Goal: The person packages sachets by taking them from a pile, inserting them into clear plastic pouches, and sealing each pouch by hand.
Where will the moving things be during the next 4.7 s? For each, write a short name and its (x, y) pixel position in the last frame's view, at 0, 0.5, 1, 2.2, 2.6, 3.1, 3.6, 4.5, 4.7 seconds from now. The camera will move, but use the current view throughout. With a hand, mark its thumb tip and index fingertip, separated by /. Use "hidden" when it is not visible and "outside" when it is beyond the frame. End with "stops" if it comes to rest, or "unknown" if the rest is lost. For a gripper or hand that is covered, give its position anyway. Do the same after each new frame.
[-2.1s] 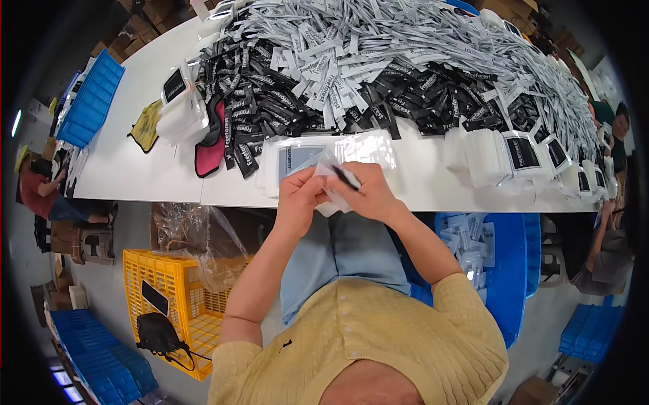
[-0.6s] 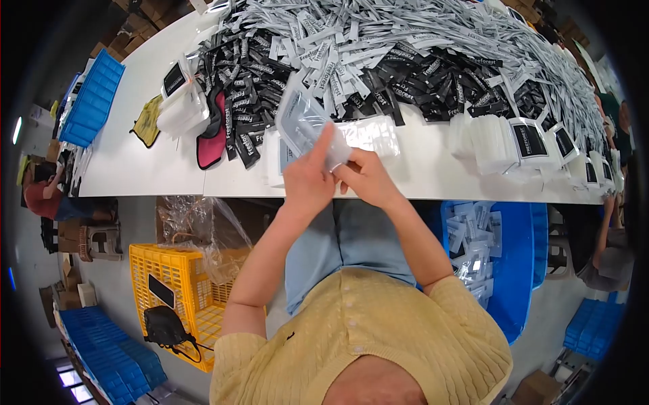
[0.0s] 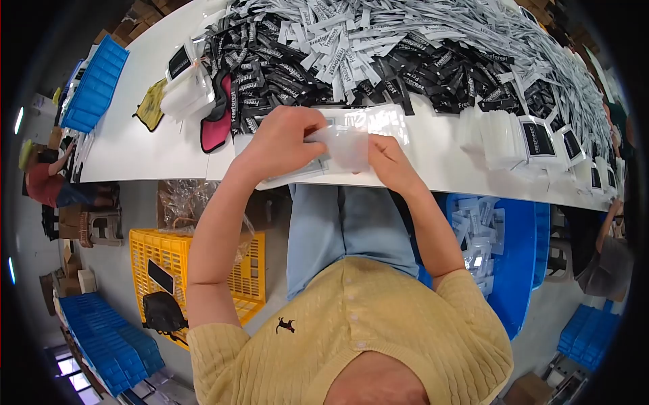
clear plastic pouch with grey label: (316, 153) (323, 173) (326, 182) (340, 194) (341, 196) (333, 207) (338, 194) (375, 217) (465, 223)
black and white sachets: (307, 165) (313, 190) (318, 200) (339, 204) (338, 210) (332, 220) (338, 206) (374, 226) (464, 227)
left hand: (319, 147)/(319, 134) (337, 140)/(338, 144) (333, 148)/(333, 154) (334, 186)/(332, 184) (337, 180)/(334, 181) (339, 181)/(337, 184) (328, 176)/(326, 170) (342, 194)/(335, 191) (310, 176)/(307, 175)
right hand: (351, 149)/(346, 152) (346, 154)/(349, 156) (349, 162)/(351, 164) (346, 187)/(349, 183) (350, 186)/(350, 177) (349, 185)/(354, 180) (361, 183)/(362, 177) (401, 197)/(404, 196) (494, 204)/(496, 202)

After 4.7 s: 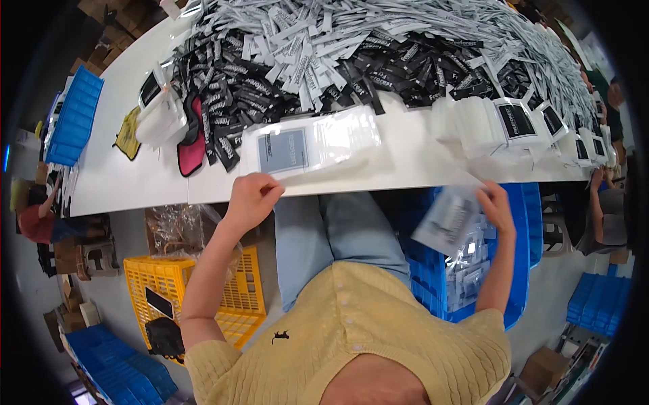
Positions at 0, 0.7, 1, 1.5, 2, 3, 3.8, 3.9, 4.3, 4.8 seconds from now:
clear plastic pouch with grey label: (314, 144) (314, 144) (314, 144) (307, 145) (306, 169) (264, 106) (277, 122) (271, 111) (277, 129) (292, 189)
black and white sachets: hidden (370, 84) (333, 77) (401, 126) (315, 172) (321, 158) (302, 141) (286, 131) (285, 140) (282, 201)
left hand: (285, 190)/(282, 189) (311, 175)/(308, 151) (308, 174)/(307, 154) (302, 157)/(304, 141) (312, 167)/(318, 161) (281, 148)/(291, 108) (301, 162)/(311, 125) (296, 155)/(298, 115) (314, 175)/(319, 134) (288, 182)/(305, 150)
right hand: (477, 192)/(478, 190) (384, 80)/(383, 74) (339, 80)/(331, 73) (386, 124)/(389, 129) (318, 174)/(314, 163) (307, 171)/(320, 148) (308, 149)/(297, 150) (308, 156)/(299, 155) (319, 167)/(318, 171) (313, 179)/(305, 176)

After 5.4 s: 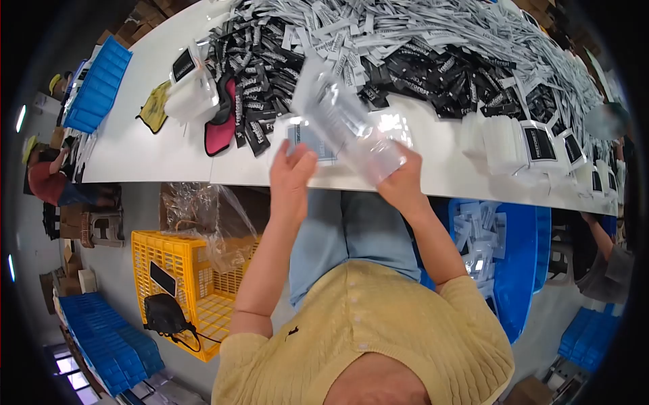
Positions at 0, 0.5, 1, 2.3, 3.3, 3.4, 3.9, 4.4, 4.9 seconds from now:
clear plastic pouch with grey label: (347, 122) (326, 149) (327, 153) (355, 218) (386, 219) (390, 223) (508, 236) hidden hidden
black and white sachets: (340, 113) (328, 147) (330, 157) (345, 232) (367, 224) (375, 229) hidden hidden hidden
black and white sachets: hidden hidden hidden hidden hidden hidden hidden (384, 72) (353, 69)
left hand: (310, 154)/(291, 140) (325, 146)/(323, 123) (331, 158)/(328, 145) (350, 213)/(353, 197) (362, 196)/(364, 196) (368, 203)/(368, 201) (352, 164)/(355, 147) (349, 161)/(346, 141) (348, 160)/(344, 141)
right hand: (364, 162)/(364, 149) (350, 184)/(344, 170) (363, 173)/(361, 163) (376, 215)/(372, 220) (374, 205)/(376, 203) (382, 207)/(381, 204) (467, 176)/(467, 170) (386, 93)/(386, 84) (361, 77)/(350, 67)

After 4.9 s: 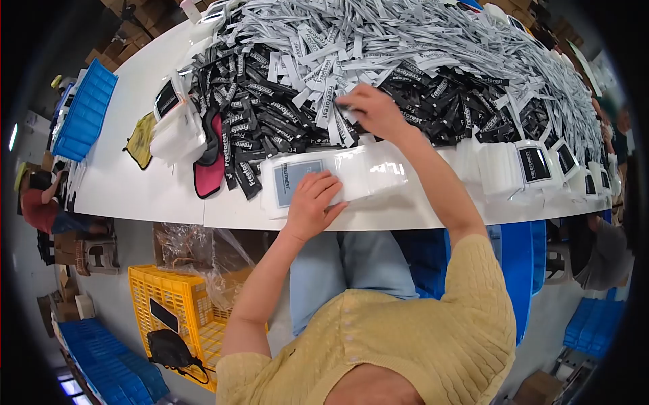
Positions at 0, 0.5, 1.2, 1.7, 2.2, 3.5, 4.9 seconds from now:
clear plastic pouch with grey label: (336, 176) (336, 176) (338, 181) (351, 195) (359, 198) (328, 158) (308, 172)
black and white sachets: (345, 105) (438, 115) (406, 122) (409, 180) (382, 211) (351, 192) (321, 186)
left hand: (343, 203)/(339, 185) (340, 202)/(339, 185) (330, 193)/(331, 181) (364, 208)/(379, 196) (358, 209)/(365, 203) (339, 197)/(345, 164) (341, 213)/(336, 173)
right hand: (353, 113)/(342, 103) (433, 98)/(425, 110) (402, 128)/(407, 121) (392, 187)/(393, 194) (372, 224)/(371, 206) (350, 197)/(353, 200) (344, 203)/(340, 195)

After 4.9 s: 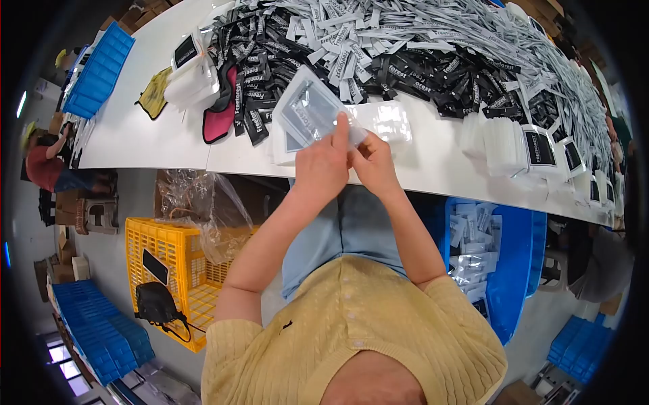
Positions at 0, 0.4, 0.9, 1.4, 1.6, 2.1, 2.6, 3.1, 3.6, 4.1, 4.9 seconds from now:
clear plastic pouch with grey label: (315, 115) (326, 166) (315, 202) (323, 209) (328, 202) (404, 215) hidden hidden hidden hidden hidden
black and white sachets: (327, 128) (316, 165) (304, 211) (313, 225) (321, 217) (400, 227) hidden hidden hidden hidden hidden
black and white sachets: hidden hidden hidden hidden hidden hidden (410, 88) (408, 85) (381, 49) (407, 59) (447, 79)
left hand: (343, 156)/(341, 114) (338, 161)/(360, 111) (325, 189)/(331, 180) (337, 176)/(337, 183) (329, 172)/(330, 173) (357, 186)/(336, 188) (351, 150)/(356, 129) (343, 156)/(344, 135) (342, 156)/(342, 135) (342, 155)/(342, 135) (324, 136)/(326, 130)
right hand: (347, 148)/(344, 140) (347, 169)/(340, 158) (341, 194)/(332, 188) (345, 178)/(342, 174) (357, 180)/(356, 179) (426, 194)/(426, 191) (424, 91)/(424, 89) (417, 93)/(417, 89) (379, 54)/(378, 41) (398, 48)/(407, 55) (435, 76)/(435, 79)

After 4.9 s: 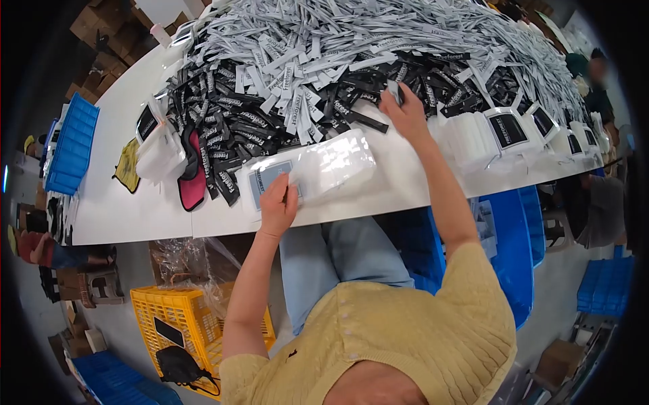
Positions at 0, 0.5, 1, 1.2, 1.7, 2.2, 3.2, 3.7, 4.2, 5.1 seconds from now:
clear plastic pouch with grey label: (309, 170) (304, 191) (315, 195) (294, 184) (312, 159) (261, 136) (266, 158) (282, 216) (291, 235) (413, 225)
black and white sachets: (396, 94) (369, 170) (328, 217) (326, 196) (319, 203) (316, 181) (282, 172) (268, 235) (279, 253) (406, 237)
left hand: (291, 185)/(291, 178) (330, 203)/(340, 194) (313, 211)/(318, 199) (311, 207)/(317, 197) (298, 181)/(302, 164) (282, 168)/(282, 136) (312, 200)/(303, 160) (278, 211)/(281, 185) (291, 211)/(282, 215) (310, 202)/(296, 205)
right hand: (383, 95)/(385, 97) (352, 180)/(350, 191) (321, 220)/(323, 210) (314, 209)/(319, 194) (316, 207)/(320, 200) (306, 188)/(309, 176) (303, 189)/(303, 190) (304, 207)/(298, 198) (304, 212)/(307, 211) (439, 193)/(442, 204)

